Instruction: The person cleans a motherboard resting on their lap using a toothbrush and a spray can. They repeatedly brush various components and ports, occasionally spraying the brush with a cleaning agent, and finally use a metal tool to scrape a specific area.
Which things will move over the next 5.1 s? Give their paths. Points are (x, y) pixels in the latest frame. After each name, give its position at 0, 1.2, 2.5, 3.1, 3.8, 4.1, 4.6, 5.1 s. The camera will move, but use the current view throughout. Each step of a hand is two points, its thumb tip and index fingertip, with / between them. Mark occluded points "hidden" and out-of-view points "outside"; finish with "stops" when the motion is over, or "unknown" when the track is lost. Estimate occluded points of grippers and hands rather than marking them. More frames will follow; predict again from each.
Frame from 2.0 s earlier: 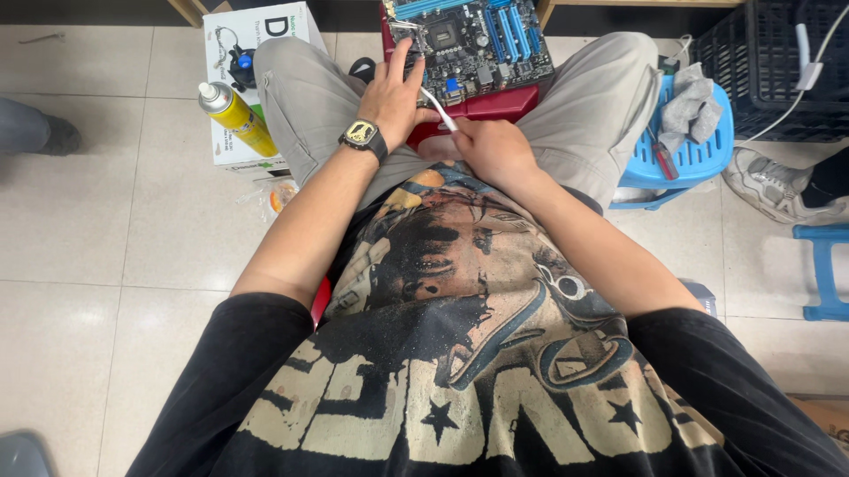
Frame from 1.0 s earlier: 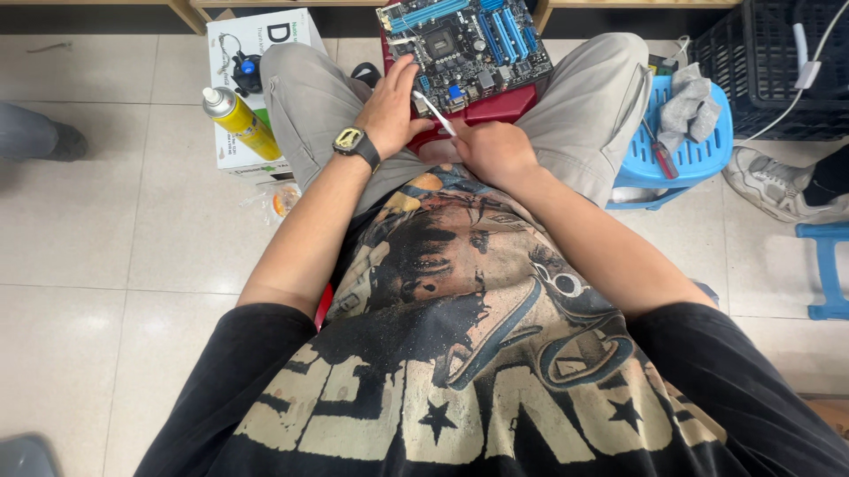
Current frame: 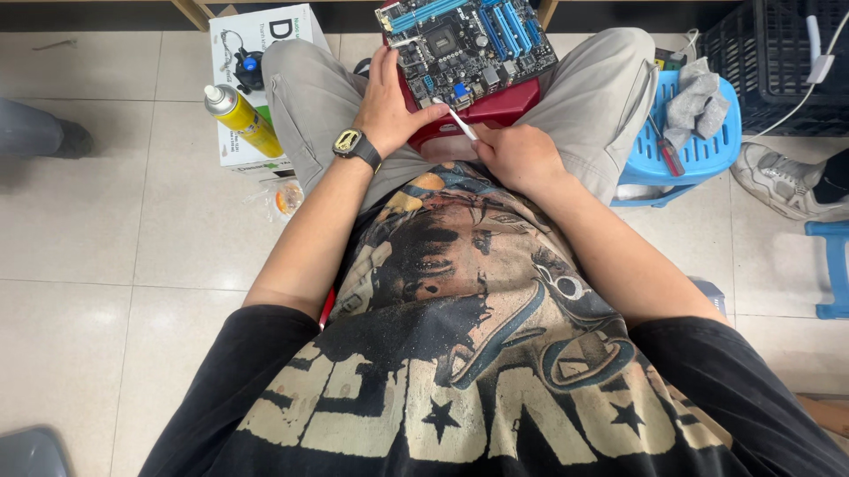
white toothbrush: (462, 123) (459, 124) (469, 121) (468, 128) (454, 120) (458, 123) (457, 121) (476, 149)
left hand: (448, 108)/(393, 48) (436, 123)/(422, 95) (438, 121)/(424, 100) stops
right hand: (478, 142)/(478, 133) (472, 148)/(469, 126) (483, 146)/(487, 131) (474, 134)/(461, 132) (463, 138)/(468, 132) (469, 140)/(475, 139) (468, 141)/(478, 136) (493, 164)/(505, 168)

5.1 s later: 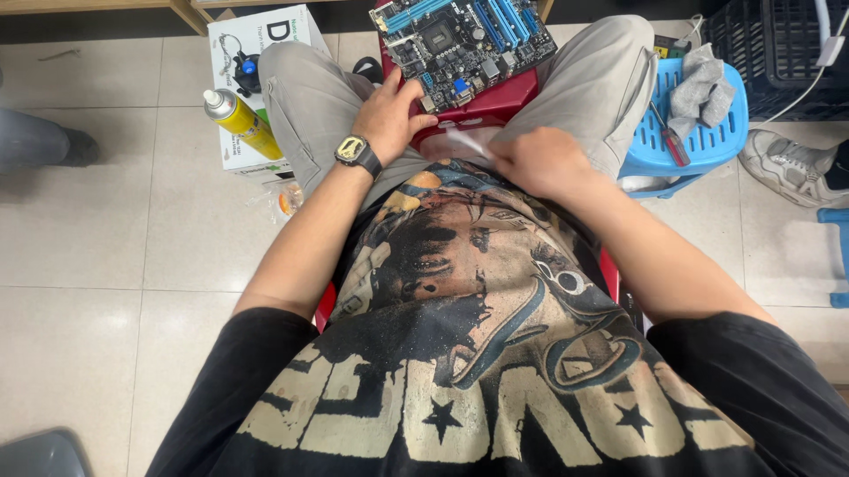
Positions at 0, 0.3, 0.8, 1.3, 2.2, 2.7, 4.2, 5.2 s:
black and blue motherboard: (463, 41) (464, 45) (464, 45) (451, 40) (447, 42) (440, 43) (428, 56) (421, 46)
white toothbrush: (475, 146) (497, 130) (496, 125) (501, 123) (503, 117) (498, 106) (538, 84) (488, 105)
left hand: (438, 118)/(419, 101) (416, 113)/(419, 67) (416, 104)/(415, 53) (437, 107)/(408, 22) (446, 98)/(429, 79) (460, 97)/(446, 80) (420, 93)/(418, 79) (448, 92)/(409, 90)
right hand: (492, 161)/(505, 165) (514, 157)/(508, 132) (514, 156)/(504, 131) (515, 154)/(508, 129) (517, 149)/(513, 124) (511, 143)/(507, 111) (565, 111)/(546, 93) (503, 110)/(502, 105)

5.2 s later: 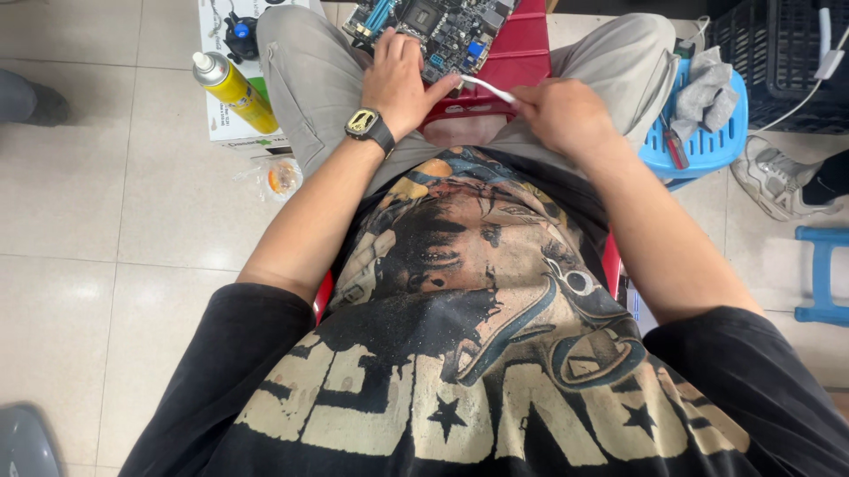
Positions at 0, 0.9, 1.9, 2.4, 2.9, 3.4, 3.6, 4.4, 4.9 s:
white toothbrush: (499, 93) (484, 98) (488, 102) (483, 95) (496, 102) (513, 103) (517, 94) (506, 76) (505, 49)
left hand: (459, 76)/(418, 71) (457, 80)/(420, 74) (457, 80)/(420, 78) (457, 77)/(420, 78) (437, 64)/(413, 69) (420, 93)/(389, 42) (436, 106)/(422, 64) (441, 105)/(431, 69) (442, 109)/(434, 73)
right hand: (514, 99)/(512, 94) (495, 107)/(503, 110) (504, 121)/(502, 101) (494, 109)/(503, 106) (515, 113)/(508, 106) (533, 144)/(527, 104) (531, 133)/(527, 95) (513, 111)/(511, 82) (506, 88)/(504, 58)

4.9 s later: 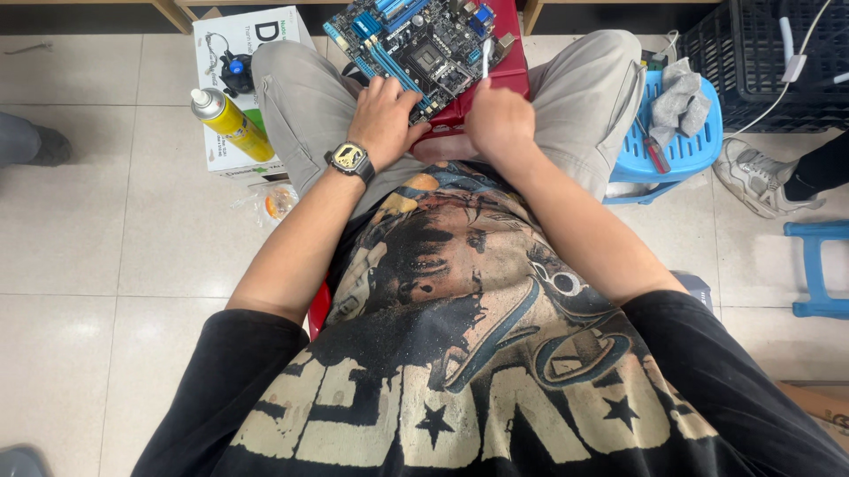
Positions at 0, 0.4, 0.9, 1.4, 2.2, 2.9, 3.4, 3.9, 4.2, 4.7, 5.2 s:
black and blue motherboard: (418, 45) (416, 44) (417, 50) (416, 52) (441, 56) (437, 47) (437, 50) (434, 55) (443, 38) stops
white toothbrush: (486, 70) (485, 66) (483, 74) (486, 75) (503, 109) (481, 109) (499, 100) (494, 121) (528, 112) (533, 107) (524, 104)
left hand: (429, 128)/(420, 95) (438, 133)/(425, 100) (437, 131)/(425, 99) (436, 129)/(425, 104) (431, 120)/(405, 96) (435, 111)/(402, 75) (433, 113)/(401, 77) (414, 113)/(394, 92) (221, 72)/(160, 59) (248, 121)/(211, 101) (238, 138)/(202, 124)
right hand: (488, 106)/(485, 78) (470, 102)/(486, 66) (464, 111)/(483, 74) (474, 116)/(485, 73) (507, 146)/(503, 110) (478, 146)/(485, 111) (501, 139)/(502, 105) (501, 150)/(491, 113) (525, 133)/(535, 88) (530, 136)/(531, 95) (523, 135)/(529, 100)

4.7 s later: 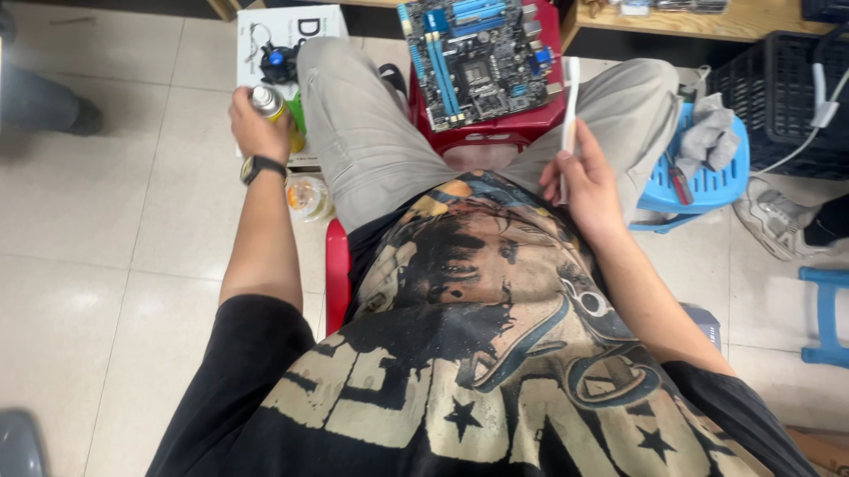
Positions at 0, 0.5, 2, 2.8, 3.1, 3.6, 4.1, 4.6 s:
white toothbrush: (569, 126) (560, 122) (517, 110) (509, 121) (513, 118) (506, 121) stops
yellow spray can: (277, 118) (272, 122) (430, 88) (441, 102) (451, 100) stops
left hand: (284, 112)/(252, 90) (272, 128)/(241, 111) (454, 97)/(431, 19) (472, 94)/(452, 15) (486, 94)/(477, 33) (486, 88)/(475, 35) stops
right hand: (564, 153)/(568, 114) (557, 152)/(565, 118) (522, 140)/(498, 128) (516, 138)/(489, 136) (517, 141)/(492, 132) (506, 148)/(482, 128) (503, 144)/(477, 126) (508, 139)/(479, 124)

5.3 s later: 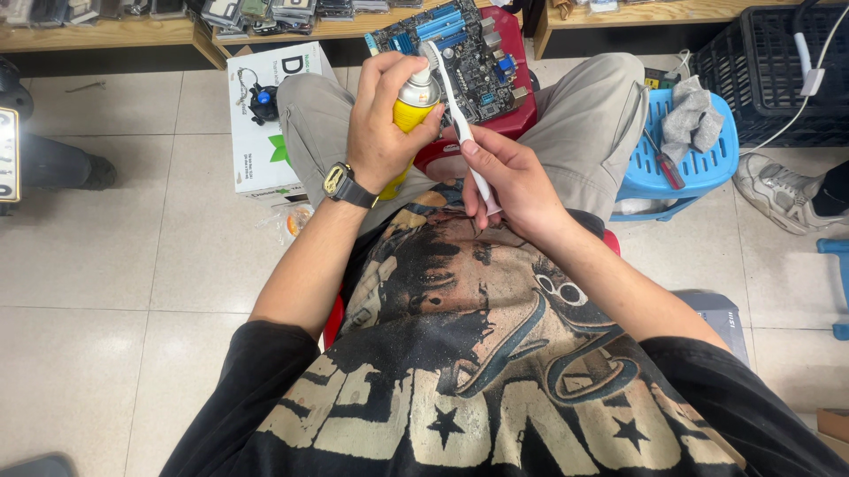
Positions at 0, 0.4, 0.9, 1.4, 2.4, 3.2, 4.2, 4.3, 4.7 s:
black and blue motherboard: (458, 62) (458, 62) (458, 62) (458, 62) (438, 69) (425, 87) (434, 89) stops
white toothbrush: (463, 129) (506, 108) (504, 116) (504, 117) (496, 129) (498, 128) (502, 98) (502, 85) (504, 120)
yellow spray can: (409, 122) (280, 59) (244, 138) (270, 153) (263, 147) stops
left hand: (438, 107)/(421, 63) (267, 13)/outside (244, 114)/(191, 101) (268, 135)/(219, 119) (452, 90)/(436, 87) (447, 88)/(428, 85) (496, 142)/(475, 94) (491, 150)/(475, 95) (491, 151)/(475, 96)
right hand: (466, 145)/(440, 133) (507, 129)/(496, 118) (506, 139)/(497, 129) (506, 142)/(502, 124) (492, 160)/(500, 131) (491, 157)/(503, 128) (498, 129)/(507, 104) (501, 117)/(506, 91) (503, 148)/(509, 140)

